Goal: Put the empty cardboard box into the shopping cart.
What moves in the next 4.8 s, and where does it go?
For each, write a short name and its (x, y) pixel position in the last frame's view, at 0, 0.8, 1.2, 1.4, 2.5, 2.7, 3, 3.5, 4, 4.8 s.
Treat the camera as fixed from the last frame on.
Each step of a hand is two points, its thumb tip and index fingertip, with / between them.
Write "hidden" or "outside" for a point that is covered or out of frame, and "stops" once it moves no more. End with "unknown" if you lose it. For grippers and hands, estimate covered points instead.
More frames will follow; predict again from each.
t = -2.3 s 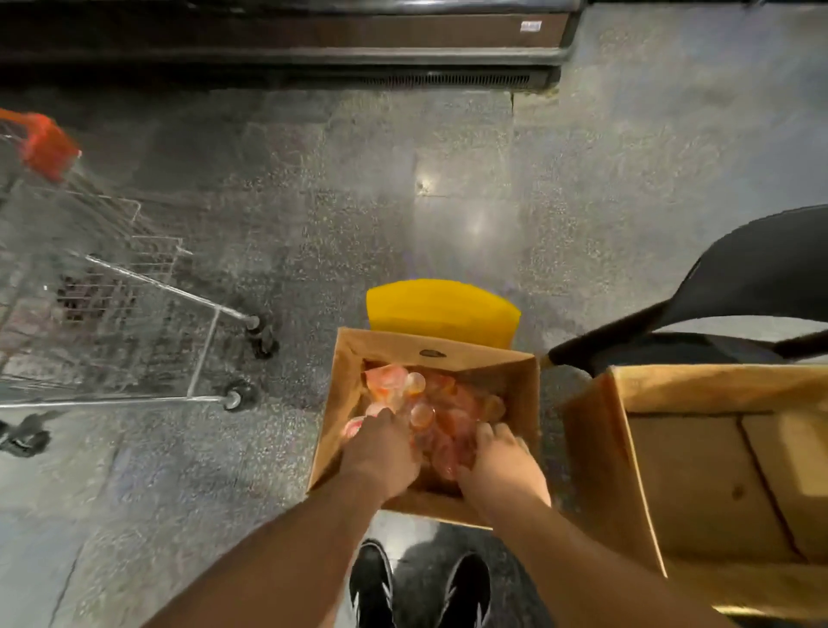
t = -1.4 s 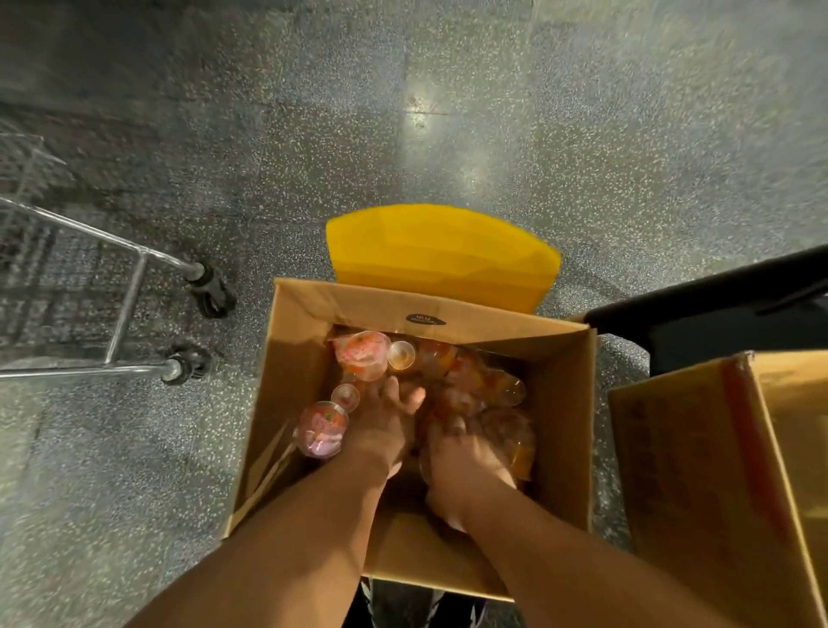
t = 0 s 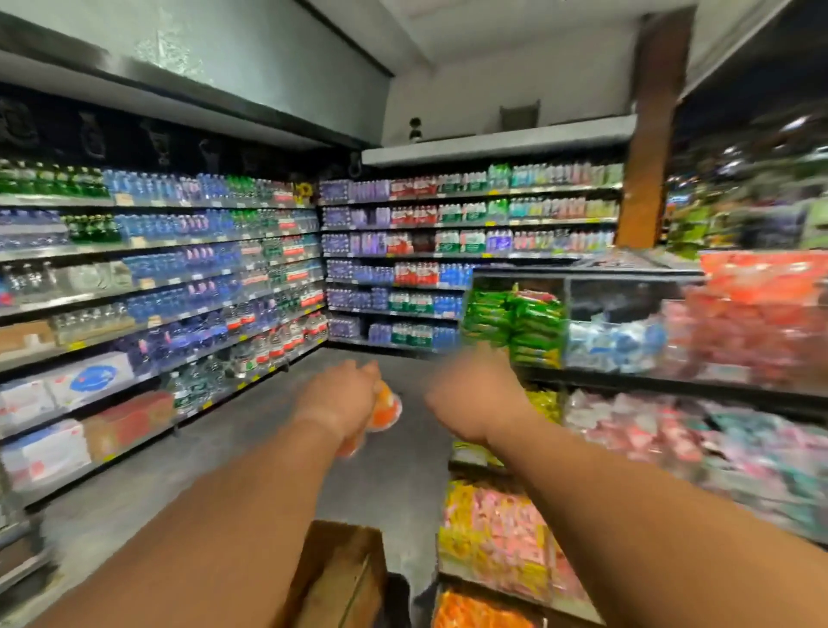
orange-pink jelly cup: (383, 408) outside outside outside outside outside outside outside outside outside
orange-pink jelly cup: (349, 444) outside outside outside outside outside outside outside outside outside
left hand: (360, 404)/(369, 382) outside outside outside outside outside outside outside outside outside
right hand: (431, 387)/(462, 374) outside outside outside outside outside outside outside outside outside

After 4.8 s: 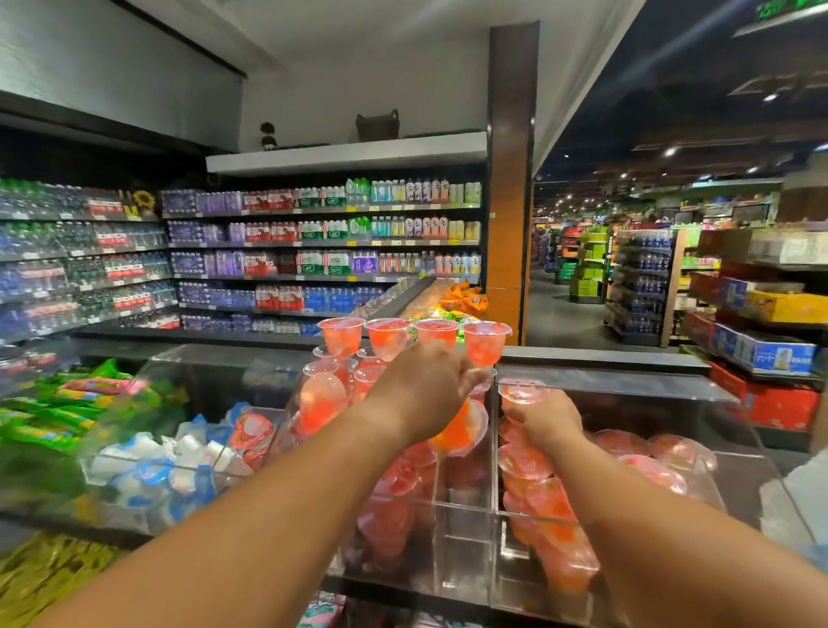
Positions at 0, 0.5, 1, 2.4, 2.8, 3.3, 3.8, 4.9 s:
orange-pink jelly cup: (458, 429) (468, 448) (549, 400) (681, 415) (693, 417) (693, 417) hidden hidden
left hand: (481, 369)/(465, 378) (509, 426)/(476, 384) (559, 433)/(534, 366) (724, 437)/(673, 433) (709, 444)/(647, 442) (646, 544)/(577, 491) unknown
right hand: (503, 407)/(521, 414) (500, 416)/(541, 410) (563, 438)/(594, 433) outside (790, 488)/(798, 487) (732, 564)/(728, 505) unknown

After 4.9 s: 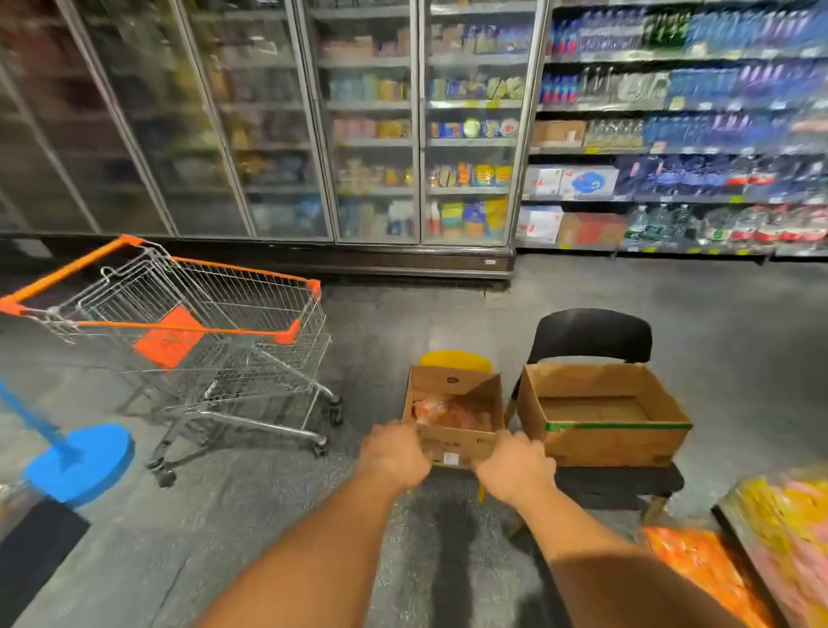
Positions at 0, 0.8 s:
left hand: (431, 453)/(418, 443) (453, 380)/(445, 380)
right hand: (474, 457)/(493, 446) (467, 374)/(480, 375)

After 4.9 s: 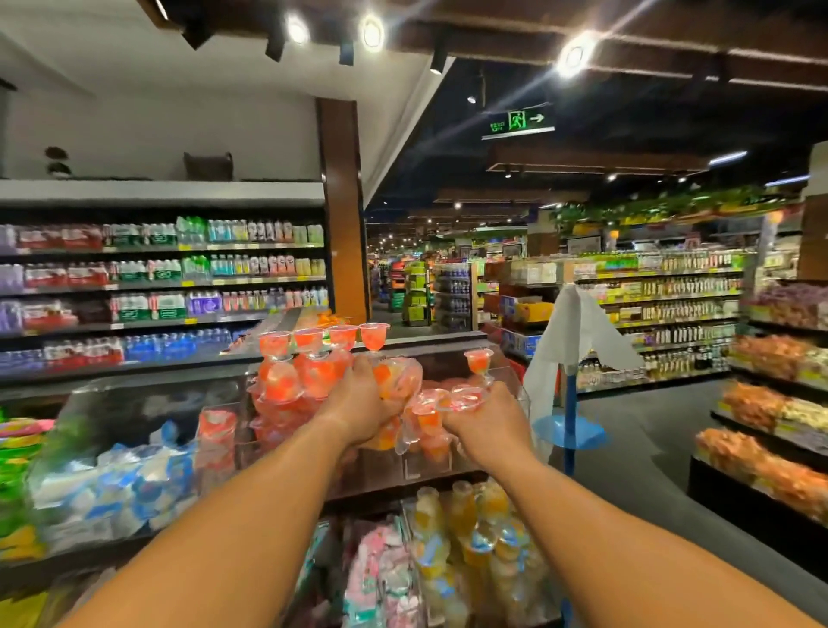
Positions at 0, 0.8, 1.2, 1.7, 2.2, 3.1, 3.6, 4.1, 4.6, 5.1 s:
orange-pink jelly cup: (464, 401) (433, 366) stops
orange-pink jelly cup: (397, 379) (408, 348) (402, 348) (413, 351) (451, 335) (455, 360) stops
orange-pink jelly cup: (382, 434) (403, 383) (397, 384) (407, 386) (435, 377) (408, 378) (413, 381) (429, 350) (412, 371) (405, 376)
left hand: (405, 397)/(366, 359) (412, 357)/(375, 329) (407, 357)/(376, 334) (421, 360)/(392, 339) (449, 352)/(413, 320) (418, 352)/(402, 346) (421, 358)/(405, 356) (438, 338)/(429, 335) (406, 359)/(405, 375) (393, 381)/(387, 390)
right hand: (439, 419)/(476, 394) (427, 372)/(446, 368) (416, 370)/(435, 366) (431, 362)/(433, 342) (439, 340)/(459, 335) (455, 374)/(470, 362) (441, 371)/(456, 375) (432, 367)/(428, 358) (407, 388)/(418, 362) (403, 391)/(420, 363)

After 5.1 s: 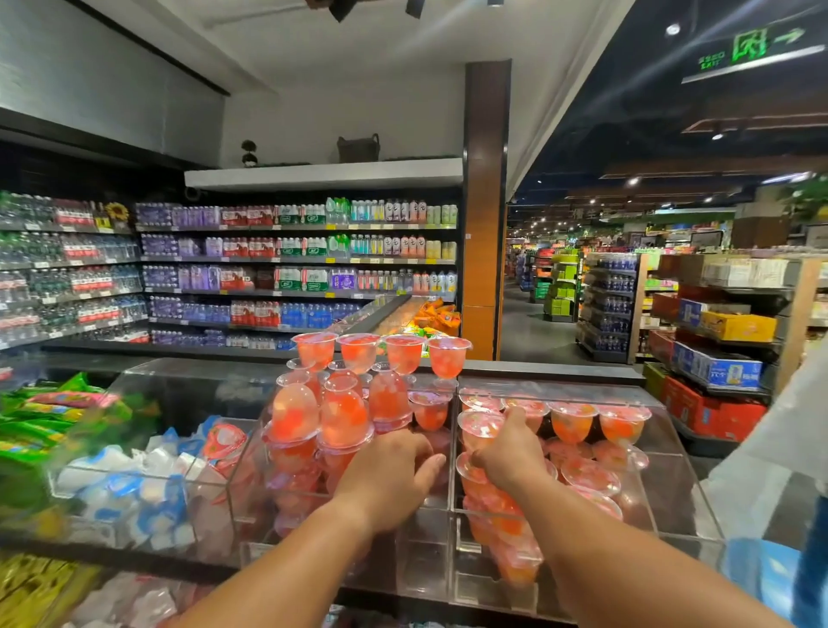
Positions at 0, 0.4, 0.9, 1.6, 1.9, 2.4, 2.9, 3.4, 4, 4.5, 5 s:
left hand: (444, 450)/(436, 459) (449, 447)/(438, 454) (396, 576)/(362, 566) unknown
right hand: (474, 455)/(512, 412) (491, 468)/(516, 406) (479, 598)/(483, 538) unknown

